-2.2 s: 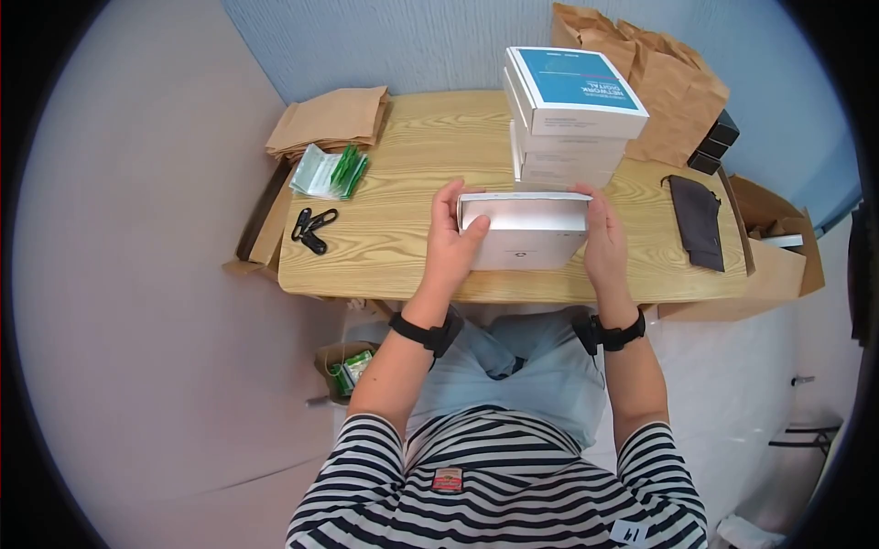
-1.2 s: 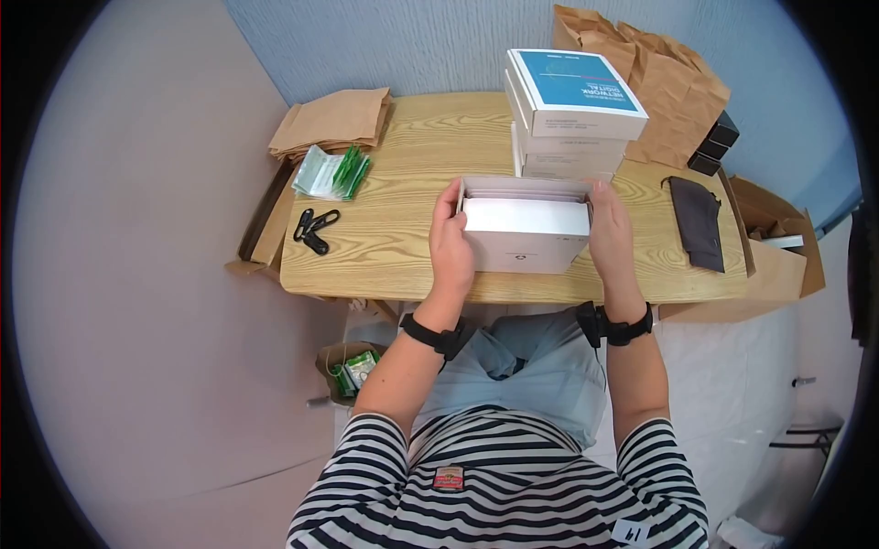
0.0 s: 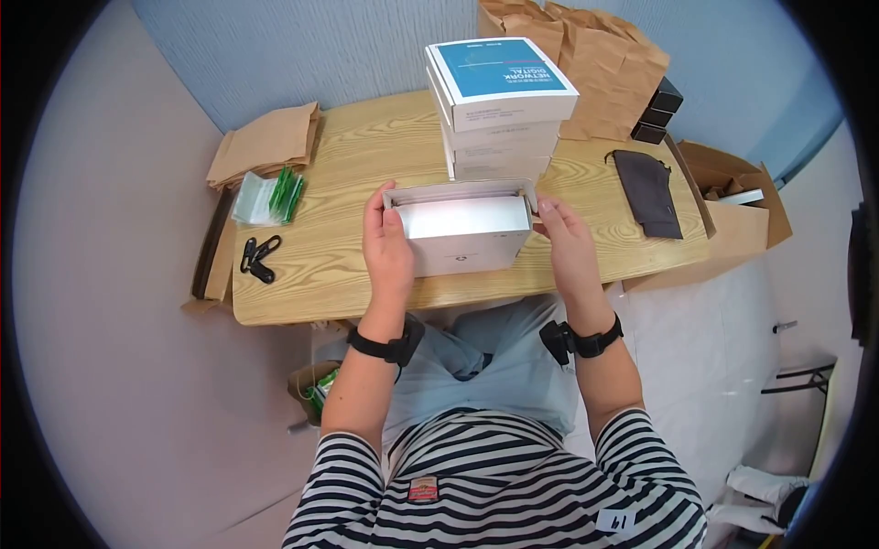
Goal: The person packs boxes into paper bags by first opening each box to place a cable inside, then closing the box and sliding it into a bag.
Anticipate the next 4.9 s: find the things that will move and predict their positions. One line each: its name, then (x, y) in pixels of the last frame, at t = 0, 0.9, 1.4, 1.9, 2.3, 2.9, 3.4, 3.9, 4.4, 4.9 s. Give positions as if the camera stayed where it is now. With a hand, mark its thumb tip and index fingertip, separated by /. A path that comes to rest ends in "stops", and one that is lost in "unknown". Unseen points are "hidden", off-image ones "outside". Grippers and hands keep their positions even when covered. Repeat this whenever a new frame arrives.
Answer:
right hand: (543, 201)/(526, 198) (537, 198)/(527, 193) (534, 199)/(531, 188) (533, 196)/(529, 182) (532, 207)/(529, 185) (527, 188)/(512, 182) (526, 167)/(521, 182) (531, 175)/(521, 185) (533, 178)/(522, 180) (529, 171)/(519, 181)

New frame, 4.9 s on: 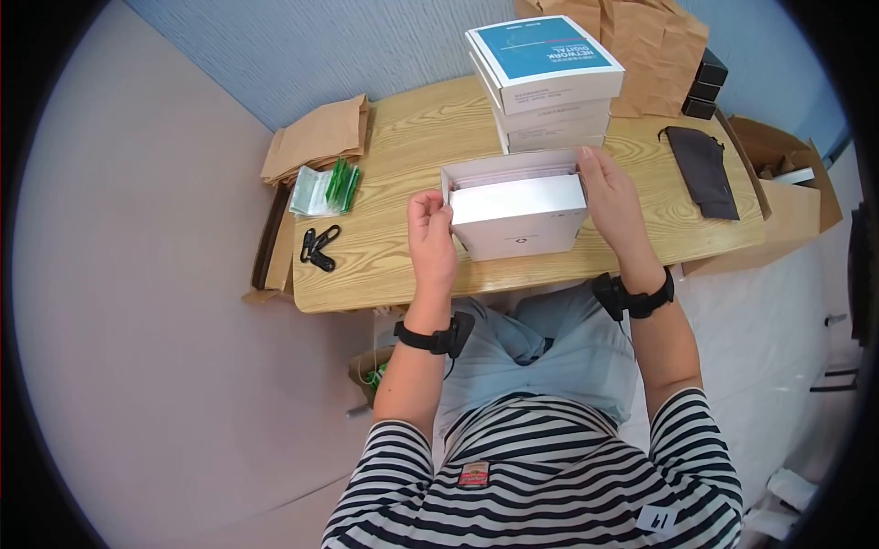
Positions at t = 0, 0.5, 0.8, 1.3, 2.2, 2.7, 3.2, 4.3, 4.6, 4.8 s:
white box with blue printed lid: (516, 209) (518, 211) (519, 212) (520, 213) (522, 211) (521, 210) (520, 211) (517, 231) (514, 225) (512, 220)
left hand: (444, 207)/(440, 193) (444, 213)/(440, 172) (444, 212)/(449, 169) (445, 213)/(449, 170) (478, 200)/(453, 178) (484, 201)/(453, 178) (484, 201)/(457, 178) (455, 214)/(452, 180) stops
right hand: (582, 150)/(573, 161) (586, 159)/(571, 162) (588, 164)/(570, 162) (588, 166)/(571, 163) (601, 173)/(592, 196) (597, 169)/(596, 199) (585, 183)/(577, 163) (462, 200)/(450, 189) (459, 190)/(452, 187) (449, 173)/(445, 173)

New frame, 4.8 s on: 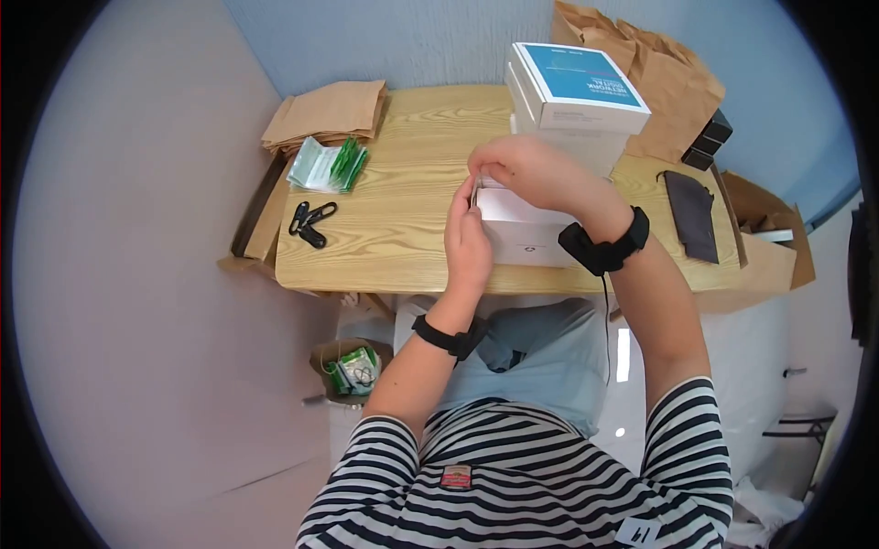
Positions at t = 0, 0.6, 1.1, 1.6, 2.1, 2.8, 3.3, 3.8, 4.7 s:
white box with blue printed lid: (532, 225) (535, 230) (531, 232) (538, 219) (537, 221) (533, 228) (534, 242) (529, 254) (611, 64)
left hand: (470, 208)/(476, 176) (471, 208)/(476, 180) (470, 205)/(473, 178) (467, 173)/(478, 153) (472, 178)/(485, 167) (479, 198)/(489, 182) (484, 238)/(489, 213) (505, 298)/(498, 278) (485, 231)/(464, 202)
right hand: (485, 168)/(480, 168) (487, 171)/(482, 172) (493, 182)/(482, 182) (601, 158)/(598, 132) (628, 211)/(597, 183) (605, 218)/(594, 199) (598, 250)/(592, 224) (569, 297)/(584, 267) (677, 81)/(661, 73)

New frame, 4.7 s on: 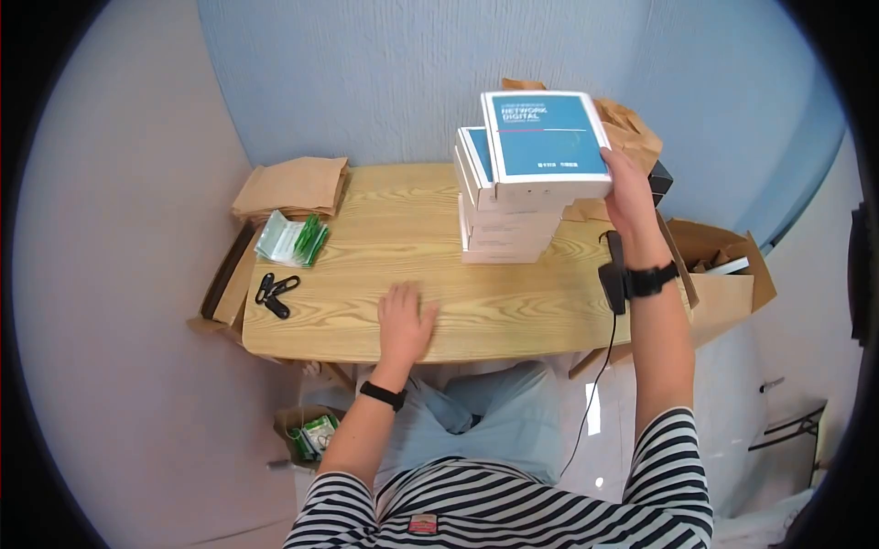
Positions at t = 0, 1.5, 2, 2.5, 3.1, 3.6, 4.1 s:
white box with blue printed lid: (545, 143) (516, 137) stops
right hand: (605, 151)/(591, 145) (560, 220)/(541, 213) (516, 295)/(523, 282) (501, 305)/(515, 290) (510, 310)/(523, 293) (505, 309)/(515, 288) (499, 312)/(509, 288)

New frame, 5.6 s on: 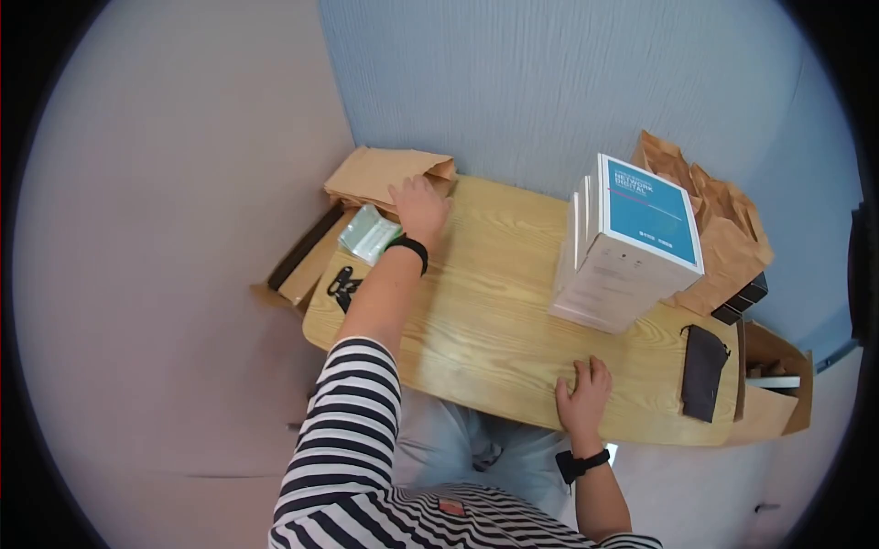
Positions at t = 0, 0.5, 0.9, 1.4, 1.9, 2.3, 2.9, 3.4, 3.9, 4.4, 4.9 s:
flat brown paper bag: (389, 174) (429, 173) (417, 137) (448, 276) (498, 348) stops
small bunch of folded brown paper bags: hidden hidden (438, 213) (426, 202) (426, 202) (426, 202) (426, 202) (426, 202) (429, 198) (395, 181) (399, 183)
bunch of green and clear plastic pouches: (369, 235) (369, 235) (369, 235) (369, 235) (369, 235) (376, 250) (381, 238) (395, 247) (384, 243) stops
left hand: (447, 203)/(423, 185) (452, 193)/(426, 151) (401, 149)/(372, 114) (485, 364)/(477, 325) (454, 380)/(450, 355) (372, 288)/(357, 272) (359, 247)/(356, 237) (394, 234)/(389, 212) (419, 219)/(408, 214) (394, 190)/(390, 192) (441, 247)/(429, 223)
right hand: (563, 383)/(580, 365) (565, 386)/(582, 369) (566, 386)/(582, 370) (559, 388)/(575, 371) (542, 382)/(541, 378) (553, 386)/(552, 383) stops

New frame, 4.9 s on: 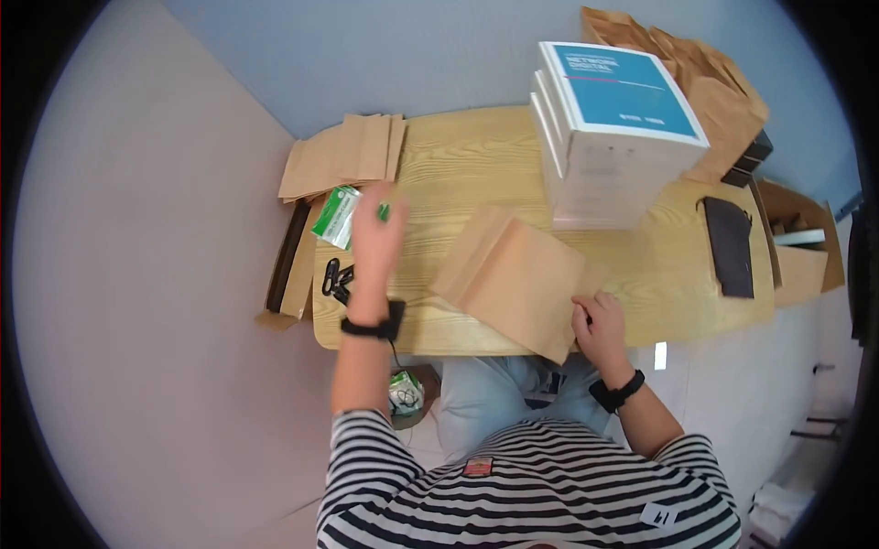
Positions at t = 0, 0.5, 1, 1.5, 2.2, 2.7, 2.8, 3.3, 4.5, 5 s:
flat brown paper bag: (515, 283) (524, 287) (516, 273) (521, 267) (511, 260) stops
left hand: (406, 205)/(384, 185) (426, 281)/(429, 274) (415, 248)/(413, 244) (553, 343)/(534, 302) (502, 318)/(502, 304) stops
right hand: (579, 307)/(579, 302) (590, 315)/(587, 305) (586, 331)/(581, 307) (581, 342)/(578, 300) (561, 353)/(560, 312) (551, 353)/(553, 318) (545, 352)/(549, 319) (535, 345)/(543, 316) (597, 298)/(592, 294) (714, 141)/(676, 158)

